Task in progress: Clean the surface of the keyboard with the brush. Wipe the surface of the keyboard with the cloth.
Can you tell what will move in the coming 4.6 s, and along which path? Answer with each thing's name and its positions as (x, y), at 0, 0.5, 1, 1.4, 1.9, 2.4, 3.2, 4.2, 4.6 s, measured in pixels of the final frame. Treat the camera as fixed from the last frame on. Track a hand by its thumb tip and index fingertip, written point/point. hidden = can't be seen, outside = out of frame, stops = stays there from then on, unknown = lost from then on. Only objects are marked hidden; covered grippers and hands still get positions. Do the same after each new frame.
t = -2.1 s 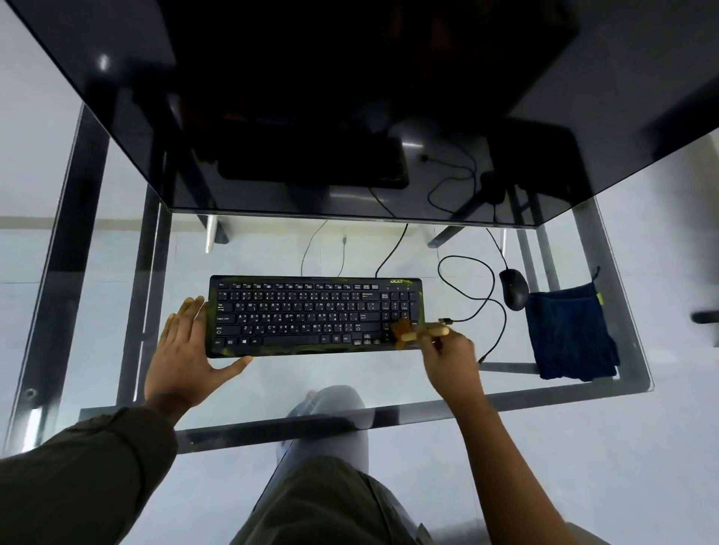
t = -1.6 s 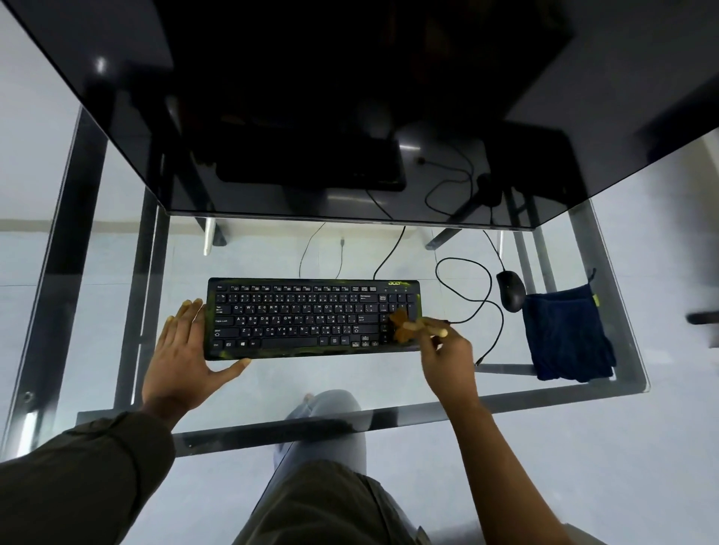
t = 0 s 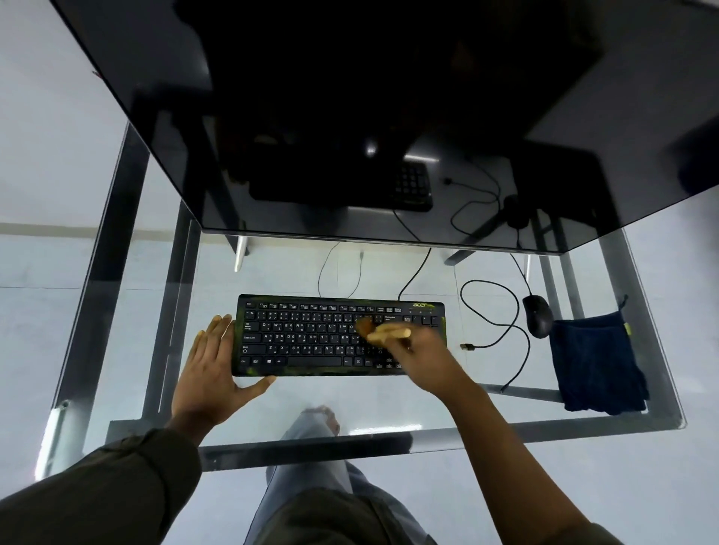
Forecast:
small wooden-handled brush: (382, 331) (373, 314) (324, 318) (294, 310) (262, 318) (329, 309) (547, 333) (564, 370) (564, 370)
dark blue cloth: (598, 364) (598, 364) (598, 364) (598, 364) (598, 364) (598, 364) (598, 364) (610, 361) (612, 366)
left hand: (272, 378)/(237, 324) (268, 376)/(234, 323) (274, 377)/(238, 324) (272, 374)/(236, 325) (272, 373)/(234, 325) (273, 375)/(235, 324) (493, 323)/(481, 311) (557, 354)/(546, 332) (628, 344)/(611, 330)
right hand: (385, 336)/(376, 332) (366, 322)/(360, 319) (326, 319)/(321, 318) (291, 314)/(289, 311) (268, 310)/(267, 308) (330, 308)/(325, 310) (547, 324)/(543, 329) (584, 356)/(581, 352) (642, 395)/(649, 406)

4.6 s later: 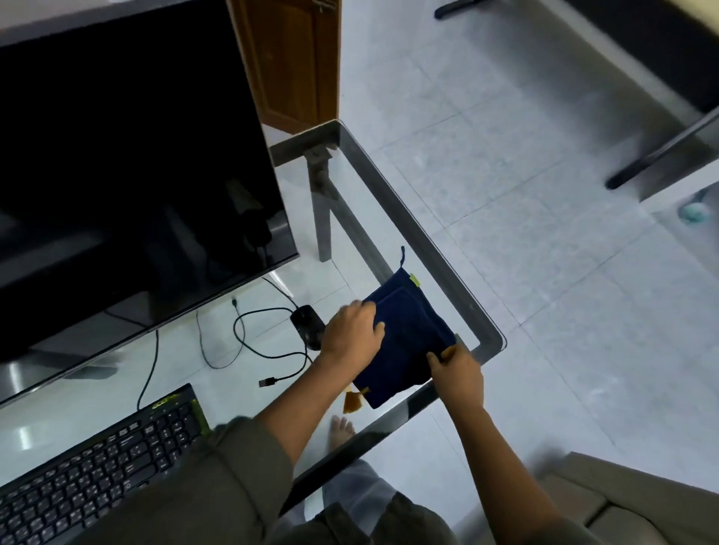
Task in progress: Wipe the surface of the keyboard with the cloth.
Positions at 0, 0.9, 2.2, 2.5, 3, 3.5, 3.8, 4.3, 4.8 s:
dark blue cloth: (403, 336) (386, 310) (39, 447) outside (45, 436) (60, 434) (198, 371) (192, 391) (205, 387)
left hand: (381, 320)/(369, 311) (380, 327)/(371, 276) outside outside outside outside outside (80, 499)/(54, 456) (81, 507)/(52, 463)
right hand: (432, 354)/(443, 360) (403, 340)/(400, 318) (36, 498)/(21, 485) outside (41, 480)/(28, 469) (73, 464)/(55, 457) (201, 412)/(189, 399) (180, 446)/(181, 426) (178, 419)/(186, 402)

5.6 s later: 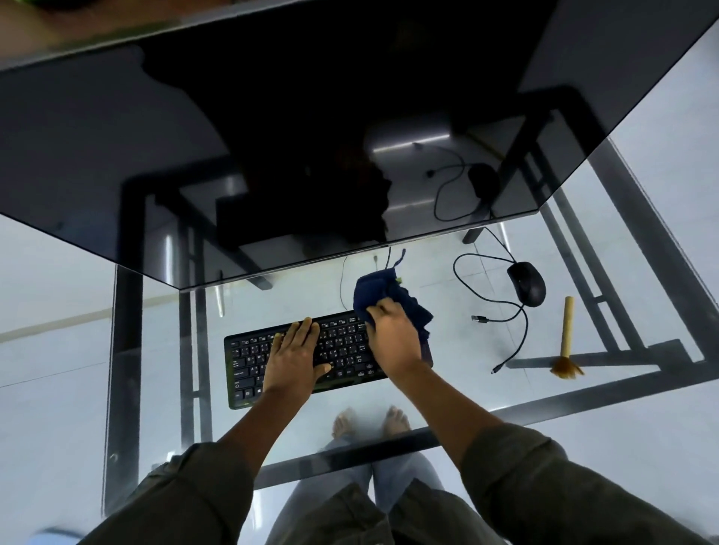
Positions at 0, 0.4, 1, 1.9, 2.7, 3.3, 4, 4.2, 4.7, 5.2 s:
dark blue cloth: (390, 303) (395, 308) (386, 367) (409, 368) (357, 379) (359, 382) (425, 369) (353, 382) (423, 359) (283, 394)
left hand: (329, 359)/(314, 319) (329, 358)/(314, 319) (305, 358)/(313, 319) (304, 360)/(315, 321) (267, 360)/(270, 325) (266, 360)/(269, 325) (267, 360)/(269, 326) (268, 360)/(270, 327) (267, 359)/(270, 327) (240, 348)/(242, 325)
right hand: (372, 323)/(372, 312) (377, 327)/(379, 318) (365, 373)/(377, 364) (400, 366)/(409, 365) (336, 387)/(354, 381) (333, 388)/(350, 382) (416, 367)/(429, 363) (329, 388)/(346, 379) (421, 359)/(434, 354) (261, 403)/(281, 392)

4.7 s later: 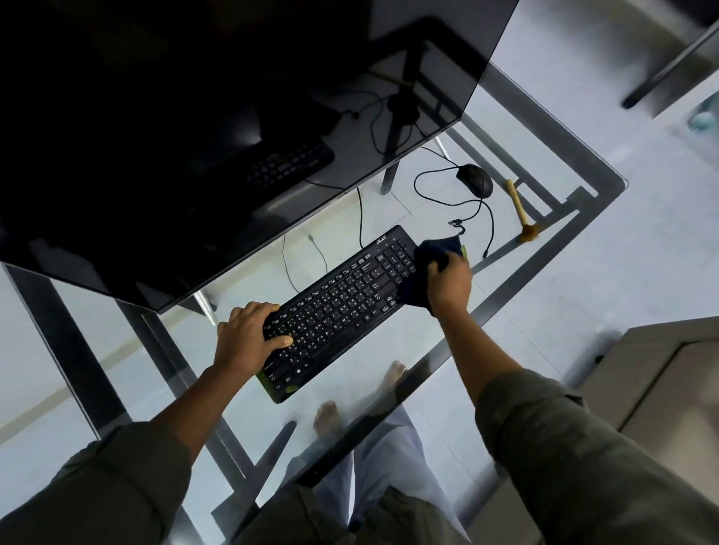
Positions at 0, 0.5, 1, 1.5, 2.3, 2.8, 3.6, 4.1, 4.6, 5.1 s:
dark blue cloth: (433, 269) (327, 358) (276, 398) (327, 375) (229, 359) (283, 427) (281, 426) (247, 377) (278, 408) (242, 366)
left hand: (291, 339)/(275, 309) (262, 336)/(250, 316) (303, 399)/(272, 391) (353, 376)/(339, 364) (226, 335)/(222, 339) (286, 411)/(278, 404) (282, 407)/(276, 402) (246, 361)/(248, 358) (272, 391)/(270, 389) (260, 367)/(235, 374)
right hand: (433, 268)/(438, 262) (312, 376)/(322, 360) (330, 351)/(300, 316) (361, 346)/(316, 283) (363, 343)/(315, 281) (363, 344)/(316, 282) (365, 344)/(317, 283) (366, 344)/(317, 283) (366, 344)/(318, 283) (371, 331)/(340, 263)

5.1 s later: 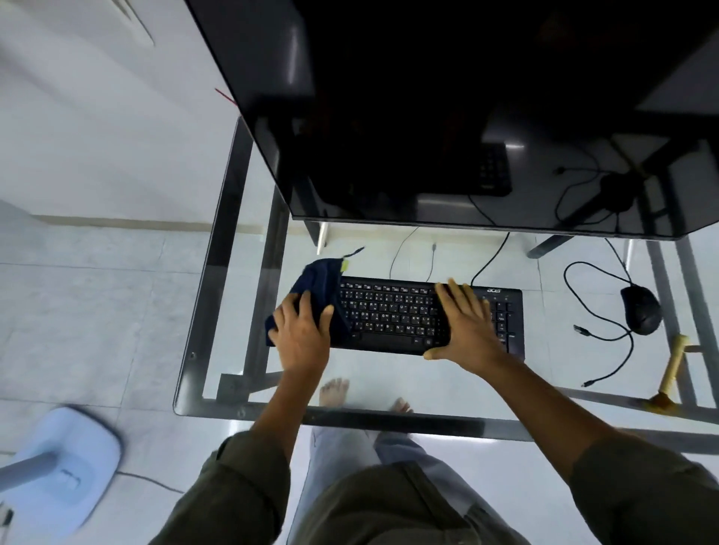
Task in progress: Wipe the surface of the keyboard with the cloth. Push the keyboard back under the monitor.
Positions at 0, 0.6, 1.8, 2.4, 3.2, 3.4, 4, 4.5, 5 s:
dark blue cloth: (315, 297) (353, 276) (339, 270) (474, 298) outside outside stops
black keyboard: (418, 318) (415, 318) (413, 313) (412, 310) (412, 310) (412, 310) (412, 310) (421, 317) (433, 253)
left hand: (325, 308)/(306, 298) (382, 279)/(375, 277) (356, 286)/(351, 276) (489, 272)/(492, 281) outside outside (567, 293)/(546, 263) (352, 318)/(319, 311) (363, 295)/(339, 264)
right hand: (424, 355)/(444, 282) (482, 359)/(516, 329) (482, 356)/(526, 323) (510, 340)/(520, 326) outside outside (599, 327)/(600, 310) (504, 326)/(511, 328) (517, 286)/(512, 281)

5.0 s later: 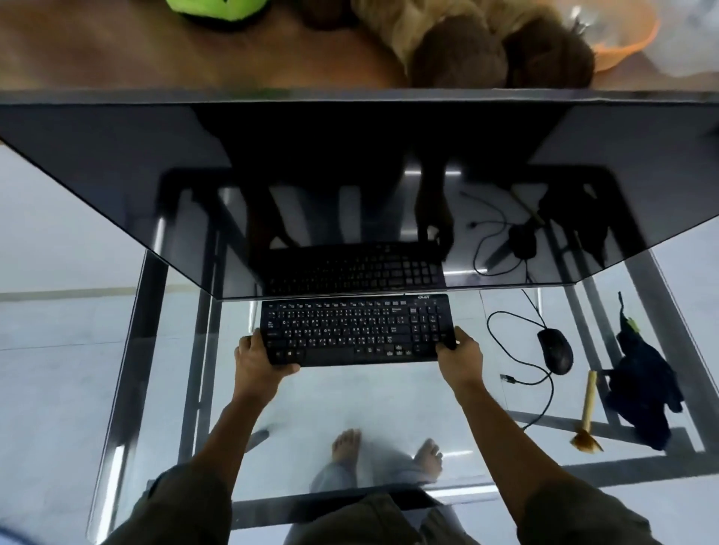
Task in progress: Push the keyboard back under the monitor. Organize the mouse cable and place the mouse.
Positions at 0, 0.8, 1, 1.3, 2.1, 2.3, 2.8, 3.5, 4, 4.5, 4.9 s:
black keyboard: (357, 329) (359, 305) (363, 309) (360, 333) stops
black mouse cable: (521, 360) (521, 360) (518, 358) (516, 351) (520, 383) (528, 323) (538, 270) (666, 140) (677, 50) (573, 232) (581, 255)
left hand: (297, 372)/(271, 341) (358, 349)/(345, 317) (366, 354)/(349, 319) (367, 355)/(350, 317) (518, 321)/(530, 347) (536, 316)/(527, 347) (552, 247)/(537, 275) (578, 283)/(534, 312) (603, 83)/(508, 180) (596, 156)/(571, 185) (646, 143)/(693, 160)
right hand: (443, 346)/(439, 340) (484, 353)/(491, 351) (510, 373)/(536, 381) (505, 381)/(513, 379) (584, 325)/(577, 337) (654, 265)/(674, 255) (532, 264)/(506, 274) (634, 143)/(592, 178) unknown

